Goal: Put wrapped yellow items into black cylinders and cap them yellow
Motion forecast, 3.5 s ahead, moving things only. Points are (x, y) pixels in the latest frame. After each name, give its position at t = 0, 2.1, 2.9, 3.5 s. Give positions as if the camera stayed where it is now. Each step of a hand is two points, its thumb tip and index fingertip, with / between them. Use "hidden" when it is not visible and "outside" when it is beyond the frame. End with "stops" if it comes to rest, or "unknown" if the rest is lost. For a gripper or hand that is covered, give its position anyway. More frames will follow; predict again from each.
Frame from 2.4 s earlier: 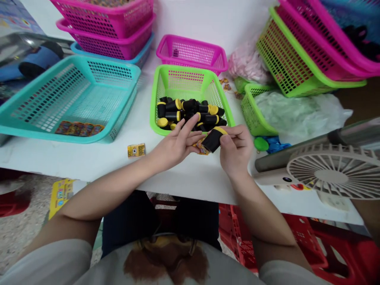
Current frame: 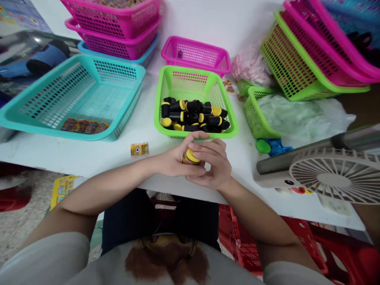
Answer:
black cylinder with yellow cap: (191, 157) (188, 141) (187, 146) (186, 153)
left hand: (206, 172)/(209, 139) (201, 152)/(202, 117) unknown
right hand: (184, 169)/(190, 156) (188, 167)/(190, 131) (184, 156)/(181, 150) (188, 166)/(183, 159)

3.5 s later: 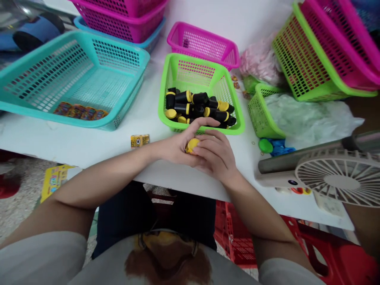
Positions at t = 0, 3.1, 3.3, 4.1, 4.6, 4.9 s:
black cylinder with yellow cap: hidden hidden hidden (198, 125) (218, 132) (237, 126)
yellow printed wrapper sleeve: (140, 141) (140, 141) (140, 141) (142, 143) (170, 149) (212, 138)
left hand: (207, 168)/(218, 127) (80, 87)/(65, 87) (89, 83)/(80, 83) (140, 149)/(147, 146) (183, 153)/(172, 156) (222, 132)/(196, 151)
right hand: (194, 161)/(189, 152) (183, 151)/(172, 155) (197, 132)/(188, 129) (197, 131)/(198, 120) (215, 139)/(224, 126) (245, 129)/(245, 121)

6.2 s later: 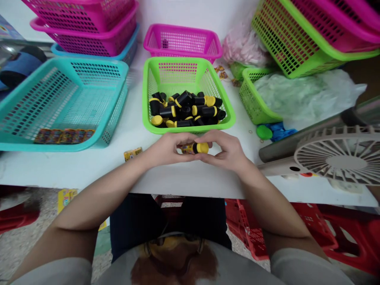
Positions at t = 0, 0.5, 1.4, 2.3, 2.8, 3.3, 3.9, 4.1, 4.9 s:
black cylinder with yellow cap: (198, 148) (194, 150) (180, 154) (182, 139) hidden hidden hidden hidden hidden
yellow printed wrapper sleeve: (188, 148) (189, 161) (179, 164) (176, 141) hidden hidden hidden hidden hidden
black cylinder with yellow cap: hidden hidden hidden hidden hidden hidden (197, 115) (214, 119) (217, 111)
yellow printed wrapper sleeve: (133, 154) (133, 154) (133, 154) (133, 154) (133, 154) (133, 154) (138, 154) (135, 156) (194, 119)
left hand: (200, 158)/(201, 144) (198, 160)/(193, 131) (199, 164)/(190, 143) (197, 151)/(184, 140) unknown
right hand: (195, 157)/(196, 144) (204, 151)/(199, 149) (181, 167)/(181, 152) (193, 153)/(197, 144) (203, 139)/(199, 131) (183, 114)/(177, 111) (186, 117)/(185, 110) (206, 123)/(208, 117) (215, 123)/(222, 109)

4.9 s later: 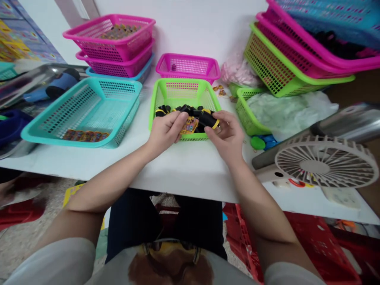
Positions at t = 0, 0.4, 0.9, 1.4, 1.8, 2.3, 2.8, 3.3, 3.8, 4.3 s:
black cylinder with yellow cap: (208, 120) (205, 132) (198, 138) (201, 135) (202, 138) (196, 141) (189, 142) (190, 142) (183, 146) (181, 147)
yellow printed wrapper sleeve: (189, 125) (183, 137) (182, 138) (186, 135) (185, 140) (184, 141) (182, 143) (186, 151) (183, 158) hidden
left hand: (190, 115)/(178, 135) (170, 125)/(173, 145) (170, 129)/(175, 149) (187, 135)/(183, 143) (197, 148)/(192, 137) (195, 148)/(194, 136) (195, 151)/(195, 125) (193, 145)/(191, 122) (197, 155)/(198, 135) (195, 159)/(191, 129)
right hand: (207, 130)/(213, 119) (206, 141)/(210, 127) (199, 147)/(201, 133) (202, 137)/(198, 131) (203, 141)/(200, 133) (195, 149)/(195, 137) (191, 148)/(189, 138) (194, 154)/(192, 142) (184, 156)/(177, 141) (183, 157)/(178, 151)

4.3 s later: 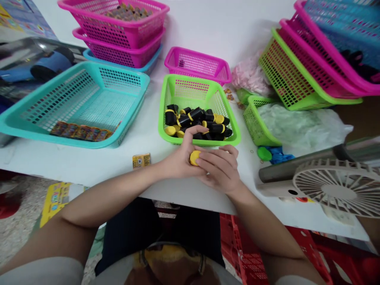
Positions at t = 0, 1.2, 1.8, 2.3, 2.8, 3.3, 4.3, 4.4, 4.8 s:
black cylinder with yellow cap: (195, 158) hidden (109, 127) stops
black cylinder with yellow cap: hidden (216, 134) (218, 136) (219, 134) (235, 135) (227, 145) (218, 149) (216, 152) (214, 154)
yellow printed wrapper sleeve: (141, 161) (141, 161) (140, 161) (173, 155) (205, 155) (209, 155) (204, 153) stops
left hand: (211, 172)/(207, 138) (122, 116)/(121, 113) (134, 172)/(145, 168) (184, 165)/(177, 155) (212, 147)/(198, 165) (204, 152)/(208, 167) (217, 159)/(214, 153) (217, 161)/(213, 156) (214, 161)/(208, 151)
right hand: (195, 168)/(192, 162) (212, 137)/(211, 127) (211, 133)/(208, 136) (216, 135)/(211, 129) (236, 142)/(232, 128) (238, 140)/(225, 132) (217, 156)/(216, 142) (215, 159)/(213, 146) (223, 144)/(222, 154)

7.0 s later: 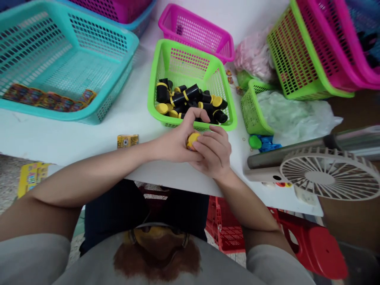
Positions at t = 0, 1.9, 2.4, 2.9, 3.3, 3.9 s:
black cylinder with yellow cap: (194, 141) (73, 94) stops
black cylinder with yellow cap: hidden (217, 110) (234, 105) (224, 115) (226, 127) (213, 137)
yellow printed wrapper sleeve: (128, 141) (124, 144) (124, 144) (153, 140) (189, 135) (191, 145)
left hand: (210, 158)/(205, 126) (120, 151)/(128, 149) (116, 150)/(120, 156) unknown
right hand: (186, 155)/(186, 145) (215, 118)/(212, 106) (225, 110)/(230, 93) (220, 119)/(214, 113) (226, 138)/(231, 119) (220, 141)/(212, 127)

